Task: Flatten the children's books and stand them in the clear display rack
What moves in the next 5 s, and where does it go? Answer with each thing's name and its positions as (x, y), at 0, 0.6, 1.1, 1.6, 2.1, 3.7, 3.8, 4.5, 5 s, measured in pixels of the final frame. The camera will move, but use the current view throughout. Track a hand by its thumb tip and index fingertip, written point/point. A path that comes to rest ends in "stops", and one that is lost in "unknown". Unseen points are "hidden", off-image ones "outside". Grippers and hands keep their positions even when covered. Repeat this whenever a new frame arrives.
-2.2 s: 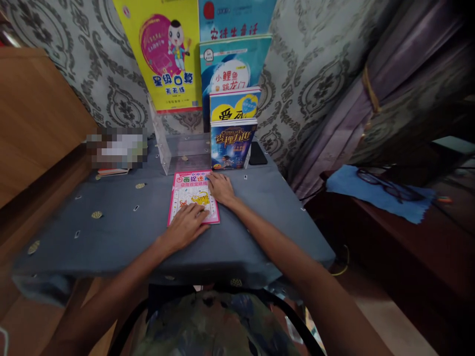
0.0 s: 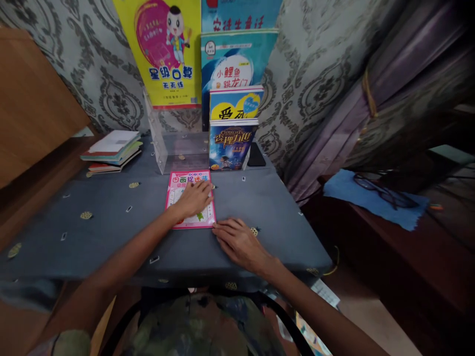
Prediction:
pink children's picture book: (191, 199) (190, 199) (188, 200) (189, 198) (188, 195) (185, 181) stops
left hand: (212, 197)/(214, 187) (190, 225)/(192, 204) (180, 203)/(176, 189) (172, 187)/(172, 182) (171, 186)/(172, 181) (164, 188)/(168, 182) unknown
right hand: (218, 237)/(207, 234) (217, 236)/(209, 234) (205, 213)/(202, 210) (195, 197)/(196, 187) unknown

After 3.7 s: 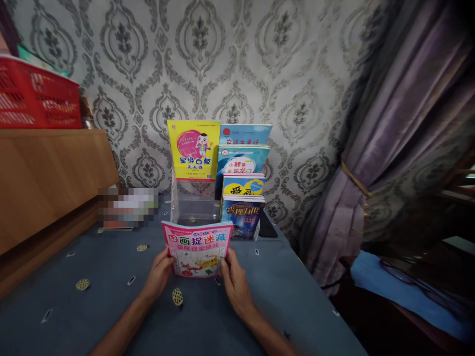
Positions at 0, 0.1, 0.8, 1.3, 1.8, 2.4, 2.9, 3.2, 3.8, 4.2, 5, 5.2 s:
pink children's picture book: (197, 252) (197, 252) (200, 251) (199, 254) (199, 251) (198, 243) (198, 197) (198, 169) (198, 159) (193, 167) (194, 175) (194, 174)
right hand: (222, 259)/(216, 250) (222, 258)/(216, 249) (221, 259)/(215, 252) (219, 262)/(215, 261) (217, 263)/(215, 261) (217, 246)/(215, 237) (220, 203)/(220, 196) (223, 174)/(221, 172) (223, 161)/(221, 157) (216, 167)/(213, 165) (213, 177)/(208, 164) (210, 186)/(204, 174)

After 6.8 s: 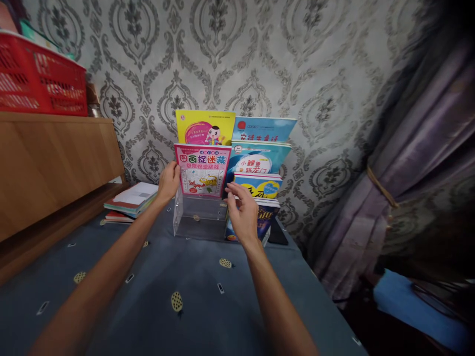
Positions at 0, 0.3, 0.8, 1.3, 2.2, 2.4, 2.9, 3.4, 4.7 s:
thin white booklet with gray band: (137, 194) (137, 194) (137, 194) (137, 194) (137, 194) (137, 194) (137, 194) (137, 194) (150, 277)
left hand: (177, 166)/(180, 172) (177, 169)/(180, 174) (180, 173)/(180, 178) (181, 163)/(181, 170) (180, 170)/(180, 168) (180, 172)/(180, 169) (171, 191)/(171, 184) (148, 206)/(144, 198) (151, 251)/(154, 244)
right hand: (230, 193)/(223, 186) (239, 190)/(232, 183) (237, 190)/(231, 184) (238, 190)/(231, 185) (238, 189)/(231, 185) (239, 189)/(232, 185) (233, 191)/(227, 185) (189, 259)/(180, 259) (195, 276)/(183, 274)

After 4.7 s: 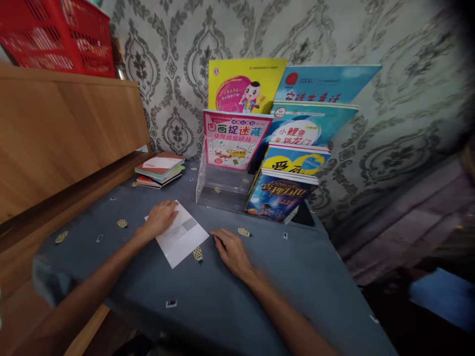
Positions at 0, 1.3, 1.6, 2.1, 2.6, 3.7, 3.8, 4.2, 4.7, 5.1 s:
thin white booklet with gray band: (177, 232) (222, 248) (220, 247) (222, 251) (223, 249) (226, 245) (224, 245) (229, 249) (227, 248) (223, 245)
left hand: (177, 212)/(180, 207) (204, 235)/(207, 225) (204, 232)/(205, 223) (204, 234)/(204, 226) (224, 241)/(237, 237) (239, 243)/(251, 242) (240, 248)/(255, 251) (238, 276)/(261, 286) (206, 226)/(212, 225) (197, 218)/(201, 218)
right hand: (217, 237)/(205, 234) (210, 248)/(208, 235) (212, 245)/(215, 231) (243, 243)/(236, 231) (252, 243)/(239, 231) (259, 235)/(251, 226) (259, 235)/(251, 226) (258, 235)/(251, 226) (258, 236)/(251, 230) (230, 243)/(220, 236)

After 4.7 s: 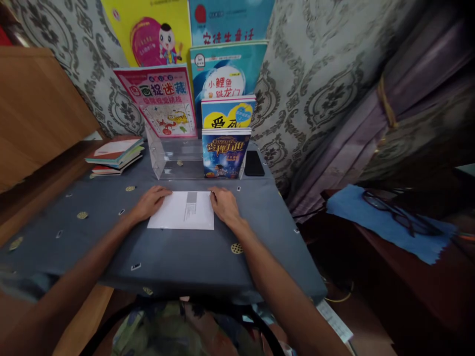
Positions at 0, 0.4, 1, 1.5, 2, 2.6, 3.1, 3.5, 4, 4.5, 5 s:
thin white booklet with gray band: (183, 210) (183, 209) (183, 210) (181, 209) (182, 207) (185, 206) (180, 189) (185, 181) (181, 187) stops
left hand: (166, 197)/(174, 195) (158, 192)/(164, 192) (161, 195)/(164, 193) (161, 194)/(164, 193) (164, 200)/(168, 197) (171, 226)/(189, 213) (158, 196)/(160, 203) (162, 183)/(173, 183) (166, 195)/(175, 190) unknown
right hand: (212, 193)/(208, 190) (188, 206)/(180, 202) (153, 231)/(140, 229) (188, 236)/(175, 231) (214, 231)/(203, 226) (211, 208)/(204, 201) (214, 178)/(207, 187) (192, 198)/(192, 197) (192, 198)/(191, 197) (191, 199)/(192, 196) (196, 190)/(195, 192)

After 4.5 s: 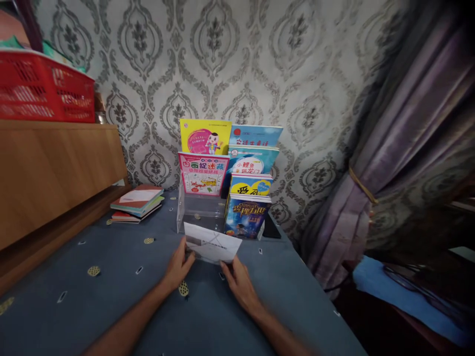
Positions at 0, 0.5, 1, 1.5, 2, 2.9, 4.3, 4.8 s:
thin white booklet with gray band: (211, 245) (211, 245) (201, 235) (197, 209) (199, 183) (201, 169) (204, 171) (203, 172)
right hand: (222, 261)/(220, 256) (230, 252)/(226, 254) (222, 239)/(216, 233) (217, 211)/(218, 197) (218, 190)/(219, 175) (214, 185)/(215, 174) (218, 187)/(221, 173) (218, 185)/(222, 171)

